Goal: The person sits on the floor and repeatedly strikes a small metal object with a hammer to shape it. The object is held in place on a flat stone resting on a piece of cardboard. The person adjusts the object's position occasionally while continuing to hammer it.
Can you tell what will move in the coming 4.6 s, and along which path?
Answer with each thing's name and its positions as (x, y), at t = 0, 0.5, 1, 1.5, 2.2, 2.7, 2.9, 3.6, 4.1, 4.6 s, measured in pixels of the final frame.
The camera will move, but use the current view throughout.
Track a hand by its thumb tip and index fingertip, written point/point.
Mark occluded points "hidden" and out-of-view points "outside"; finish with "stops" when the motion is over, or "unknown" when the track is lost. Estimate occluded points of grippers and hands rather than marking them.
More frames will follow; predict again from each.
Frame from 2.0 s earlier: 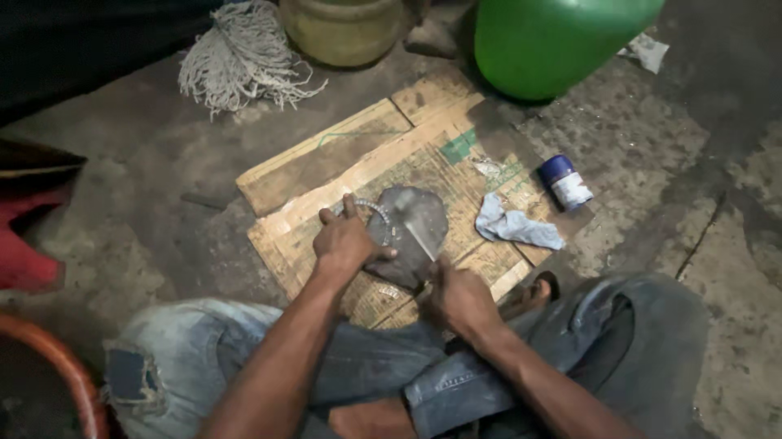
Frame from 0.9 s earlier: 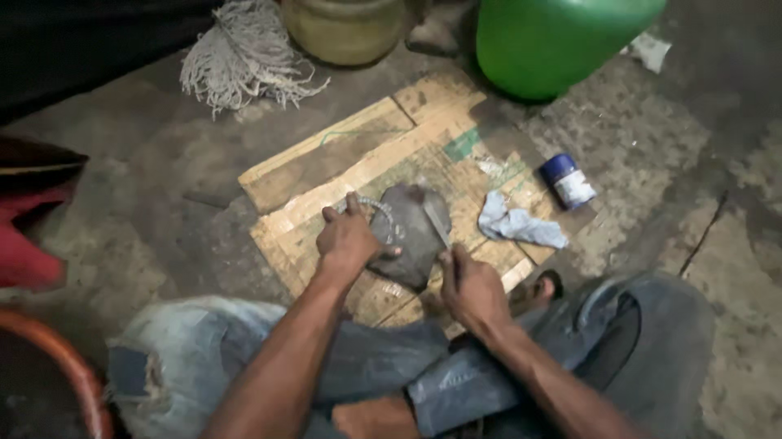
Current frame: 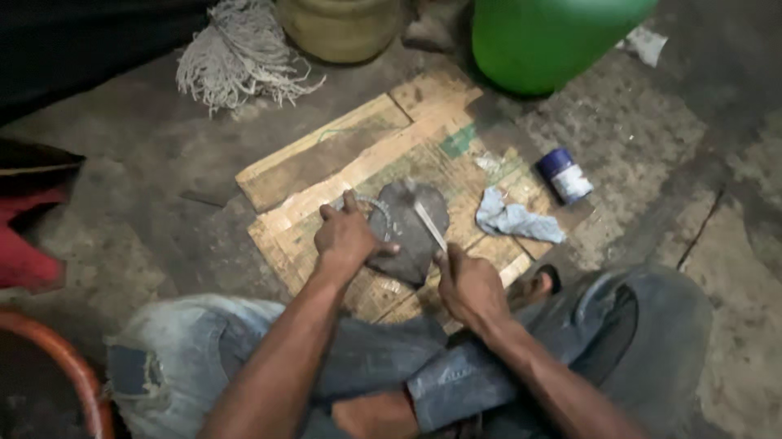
steel open-ended wrench: (431, 228) (421, 250) (435, 227) (433, 230) (432, 226) (426, 241) (421, 250) (425, 243) (419, 251) (432, 226)
right hand: (438, 259)/(449, 261) (422, 289)/(437, 275) (439, 257)/(449, 254) (437, 261)/(444, 259) (440, 254)/(447, 256) (435, 270)/(444, 270) (425, 288)/(443, 275) (433, 266)/(440, 267) (424, 290)/(441, 280) (442, 255)/(448, 261)

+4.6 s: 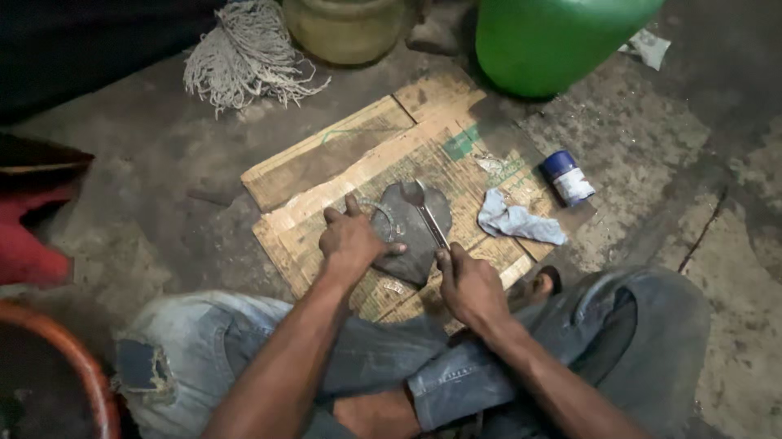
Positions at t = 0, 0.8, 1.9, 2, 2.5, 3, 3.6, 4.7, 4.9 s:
steel open-ended wrench: (434, 227) (429, 245) (447, 201) (437, 233) (443, 224) (463, 212) (447, 208) (451, 203) (437, 230)
ridged metal ring: (370, 222) (369, 220) (373, 207) stops
left hand: (404, 249)/(340, 198) (402, 251)/(342, 190) stops
right hand: (444, 256)/(450, 262) (435, 264)/(441, 271) (460, 229)/(467, 238) (448, 255)/(456, 256) (456, 246)/(459, 248) (464, 236)/(466, 240) (459, 239)/(459, 239) (456, 240)/(463, 244) (449, 255)/(459, 256)

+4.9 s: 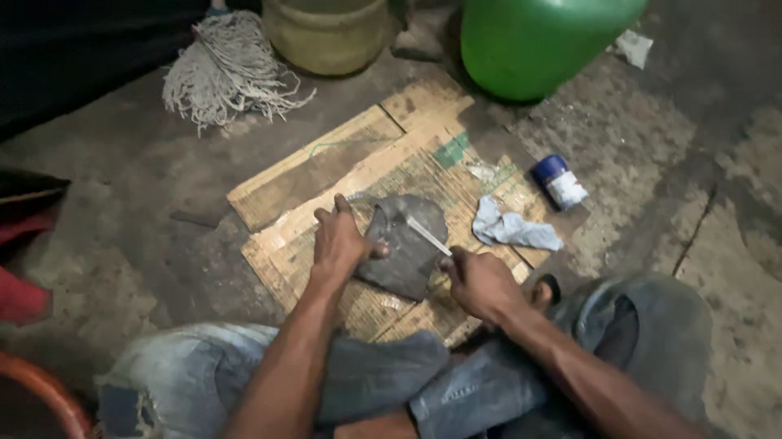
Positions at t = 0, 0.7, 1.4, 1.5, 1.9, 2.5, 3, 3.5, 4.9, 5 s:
steel open-ended wrench: (431, 239) (439, 231) (441, 220) (443, 235) (423, 254) (442, 235) (433, 234) (424, 251) (440, 232) (438, 226)
right hand: (445, 264)/(454, 264) (445, 253)/(452, 244) (450, 248)/(453, 251) (451, 252)/(454, 252) (435, 284)/(446, 279) (450, 254)/(454, 252) (440, 258)/(446, 246) (437, 290)/(449, 273) (441, 259)/(452, 261) (447, 248)/(454, 250)

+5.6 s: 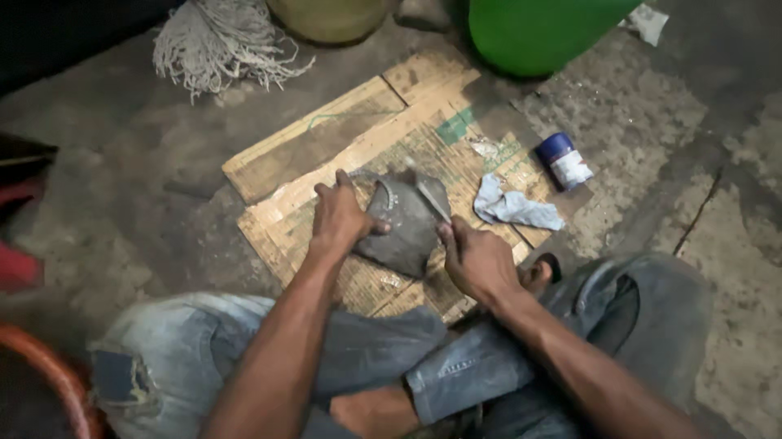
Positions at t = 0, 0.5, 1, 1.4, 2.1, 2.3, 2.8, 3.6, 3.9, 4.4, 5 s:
steel open-ended wrench: (436, 207) (419, 227) (438, 210) (420, 233) (421, 226) (431, 224) (433, 216) (423, 229) (437, 218) (427, 224) (423, 230)
right hand: (444, 231)/(453, 235) (434, 251)/(448, 254) (444, 232)/(451, 235) (433, 260)/(444, 257) (436, 247)/(446, 249) (438, 244)/(446, 243) (441, 244)/(449, 246) (431, 265)/(445, 252) (442, 241)/(451, 238) (437, 250)/(447, 249) (436, 257)/(449, 254)

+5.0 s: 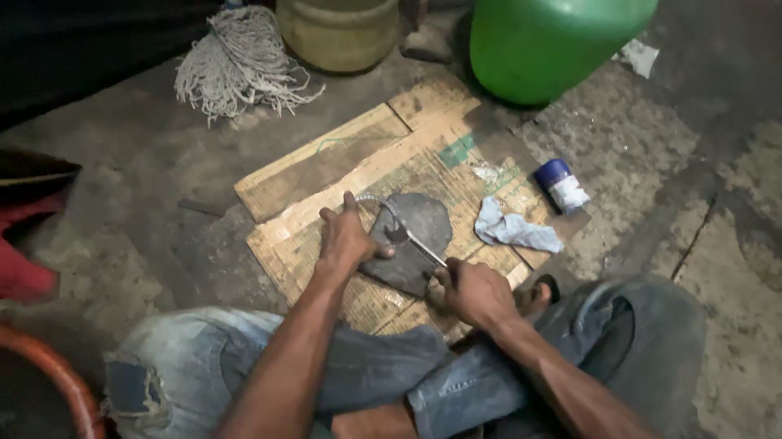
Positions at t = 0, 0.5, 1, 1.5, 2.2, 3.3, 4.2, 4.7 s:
steel open-ended wrench: (425, 250) (425, 249) (441, 227) (418, 251) (446, 217) (444, 227) (445, 218) (415, 251)
ridged metal ring: (373, 219) (398, 217) (384, 212) (374, 210) stops
left hand: (392, 255)/(342, 193) (395, 247)/(347, 190) (384, 242)/(358, 201) (381, 241)/(339, 191) (366, 230)/(338, 202) (370, 234)/(339, 210) stops
right hand: (438, 277)/(450, 274) (436, 282)/(442, 276) (448, 254)/(454, 250) (434, 275)/(441, 280) (454, 250)/(454, 256) (450, 254)/(452, 257) (449, 253)/(452, 256) (434, 287)/(446, 276)

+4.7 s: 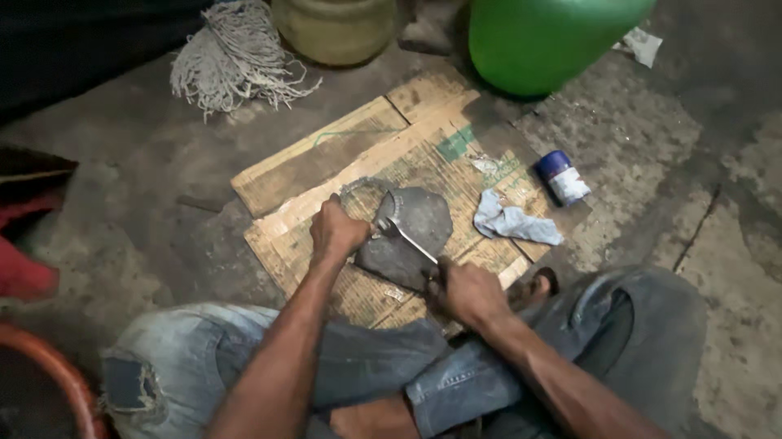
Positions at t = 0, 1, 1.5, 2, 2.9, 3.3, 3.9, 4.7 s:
steel open-ended wrench: (415, 245) (425, 235) (442, 218) (430, 231) (420, 243) (437, 228) (432, 231) (416, 251)
left hand: (368, 227)/(340, 206) (367, 226)/(341, 205) (362, 225)/(343, 208) (371, 228)/(344, 208) (371, 228)/(341, 213) (367, 231)/(340, 212) (369, 230)/(323, 215) (371, 236)/(311, 215)
right hand: (435, 282)/(446, 270) (434, 259)/(445, 260) (443, 246)/(451, 246) (437, 259)/(446, 261) (432, 270)/(439, 267) (445, 260)/(449, 262) (439, 261)/(443, 257) (424, 275)/(433, 276)

